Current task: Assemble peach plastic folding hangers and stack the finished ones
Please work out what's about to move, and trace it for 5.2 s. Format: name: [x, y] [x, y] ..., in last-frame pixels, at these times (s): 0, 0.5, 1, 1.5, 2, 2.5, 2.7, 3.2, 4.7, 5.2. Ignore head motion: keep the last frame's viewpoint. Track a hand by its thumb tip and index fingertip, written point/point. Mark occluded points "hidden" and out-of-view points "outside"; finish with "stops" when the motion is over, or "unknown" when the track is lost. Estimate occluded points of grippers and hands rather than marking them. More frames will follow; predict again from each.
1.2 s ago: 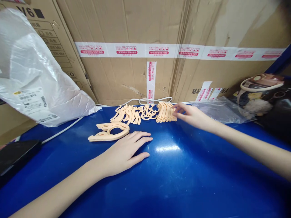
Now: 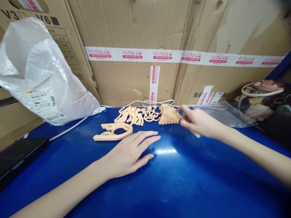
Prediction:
long peach hanger arm: [187, 123] [155, 152] [167, 158] stops
long peach hanger arm: [191, 128] [155, 157] [169, 166] [167, 163] stops
peach hanger hook: hidden hidden hidden hidden [157, 115] [160, 130] [159, 131] [158, 136] [148, 137] [148, 137]
short notched peach hanger tip: hidden hidden hidden hidden hidden hidden hidden hidden [126, 116] [146, 115]
left hand: [151, 154]/[160, 138] [153, 161]/[148, 156] [150, 165]/[146, 159] [151, 159]/[146, 159] [151, 162]/[148, 160] [156, 166]/[144, 158] [156, 166]/[142, 161] [159, 168]/[140, 159] [126, 119]/[122, 120] [147, 121]/[140, 124]
right hand: [180, 122]/[176, 115] [165, 161]/[159, 153] [159, 105]/[158, 106] [153, 104]/[153, 107] [156, 120]/[157, 124] [159, 135]/[157, 125] [158, 136]/[156, 124] [159, 140]/[160, 142] [170, 144]/[169, 148] [174, 134]/[169, 121]

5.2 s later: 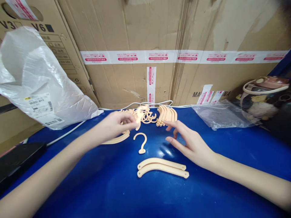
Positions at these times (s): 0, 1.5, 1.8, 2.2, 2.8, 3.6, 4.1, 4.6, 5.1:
short notched peach hanger tip: [138, 119] [161, 140] stops
short notched peach hanger tip: hidden [157, 132] [162, 148] [165, 143] [164, 143] [165, 143] [158, 144] stops
left hand: [140, 125]/[134, 128] [153, 140]/[151, 142] [158, 151]/[157, 152] [166, 143]/[163, 145] [140, 120]/[134, 110] [162, 155]/[161, 141] [145, 147]/[136, 149] [142, 148]/[135, 153] [145, 150]/[136, 152]
right hand: [168, 138]/[163, 124] [175, 131]/[171, 113] [172, 142]/[167, 141] [173, 141]/[174, 142] [174, 136]/[169, 139] [171, 137]/[165, 134] [172, 134]/[168, 134] [170, 138]/[167, 138] [169, 138]/[167, 139]

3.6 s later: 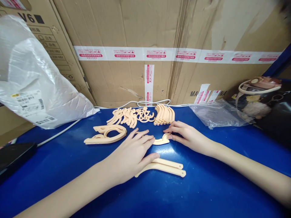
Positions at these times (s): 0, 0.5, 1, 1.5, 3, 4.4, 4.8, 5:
long peach hanger arm: [161, 162] [161, 162] [161, 162] [161, 162] [161, 162] [141, 148] [144, 144] [147, 147]
peach hanger hook: [140, 140] [140, 140] [139, 140] [140, 139] [161, 139] [158, 135] [162, 132] [164, 131]
short notched peach hanger tip: [162, 142] [155, 143] stops
left hand: [159, 154]/[158, 141] [142, 147]/[133, 149] [139, 148]/[132, 153] [142, 150]/[133, 152] [150, 173]/[145, 173] [143, 163]/[139, 164] [146, 148]/[142, 157] [148, 151]/[145, 159]
right hand: [168, 137]/[162, 134] [170, 133]/[166, 133] [167, 137]/[165, 138] [167, 137]/[165, 138] [160, 149]/[164, 134] [154, 145]/[157, 137] [158, 141]/[161, 136] [160, 138]/[162, 135]

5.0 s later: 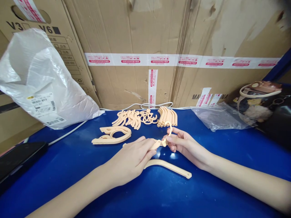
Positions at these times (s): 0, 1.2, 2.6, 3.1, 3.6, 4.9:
long peach hanger arm: [153, 147] [155, 151] [140, 157] [133, 163] [135, 166] [138, 151]
long peach hanger arm: [167, 165] [167, 165] [156, 164] [164, 150] [166, 152] [169, 142]
peach hanger hook: [170, 131] [170, 132] [152, 127] [151, 129] [155, 132] [152, 131]
left hand: [155, 150]/[152, 157] [150, 151]/[155, 149] [155, 142]/[152, 147] [153, 139]/[156, 138] [158, 145]/[159, 147] [154, 150]/[143, 157]
right hand: [166, 138]/[168, 135] [166, 140]/[166, 125] [159, 164]/[156, 165] [165, 155]/[160, 155] [164, 156]/[165, 156] [165, 146]/[168, 142]

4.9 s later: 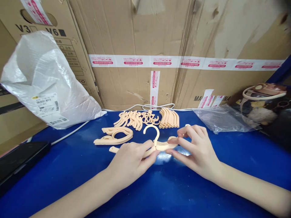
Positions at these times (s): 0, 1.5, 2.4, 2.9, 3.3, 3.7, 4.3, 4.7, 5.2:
long peach hanger arm: [141, 152] [174, 155] [171, 153] [164, 163] [168, 152] [168, 154] [167, 158] stops
long peach hanger arm: [173, 144] [173, 130] [171, 136] [175, 133] [176, 130] [176, 131] [176, 133] [175, 135] [175, 135]
peach hanger hook: [155, 133] [175, 138] [175, 141] [175, 143] [174, 137] [175, 138] [174, 140] [173, 142] [173, 142]
short notched peach hanger tip: [171, 141] [171, 141] [156, 146] [150, 136] [154, 141] [158, 151] [158, 158] [157, 159] hidden
left hand: [157, 151]/[146, 159] [171, 181]/[171, 147] [155, 151]/[152, 154] [149, 137]/[149, 143] [154, 140]/[153, 149] [159, 151]/[153, 163] [159, 162]/[155, 156] [157, 160]/[154, 153] [158, 161]/[153, 159]
right hand: [169, 148]/[171, 144] [184, 134]/[174, 127] [166, 156]/[170, 153] [168, 164]/[163, 161] [169, 155]/[166, 154] [169, 159]/[164, 154] [169, 163]/[165, 157] [168, 163]/[163, 160] [168, 162]/[165, 161]

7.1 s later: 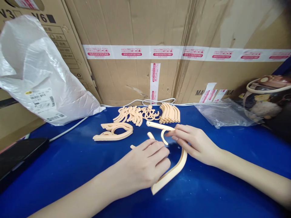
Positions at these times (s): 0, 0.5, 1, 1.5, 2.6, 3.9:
long peach hanger arm: [173, 173] [171, 174] [171, 161] [174, 163] [180, 185] [153, 159]
long peach hanger arm: [165, 128] [169, 124] [168, 128] [164, 138] [183, 162] [150, 136]
peach hanger hook: [164, 137] [166, 130] [165, 133] [163, 143] [175, 160] [151, 148]
short notched peach hanger tip: [149, 136] [149, 136] [149, 136] hidden [174, 126] [179, 142]
left hand: [164, 161]/[162, 165] [163, 155]/[161, 148] [161, 163]/[160, 164] [160, 160]/[165, 159] [163, 174]/[177, 179] [146, 139]/[146, 142]
right hand: [175, 138]/[167, 137] [174, 137]/[170, 136] [174, 140]/[169, 140] [173, 149]/[169, 150] [185, 114]/[183, 117] [173, 148]/[168, 141]

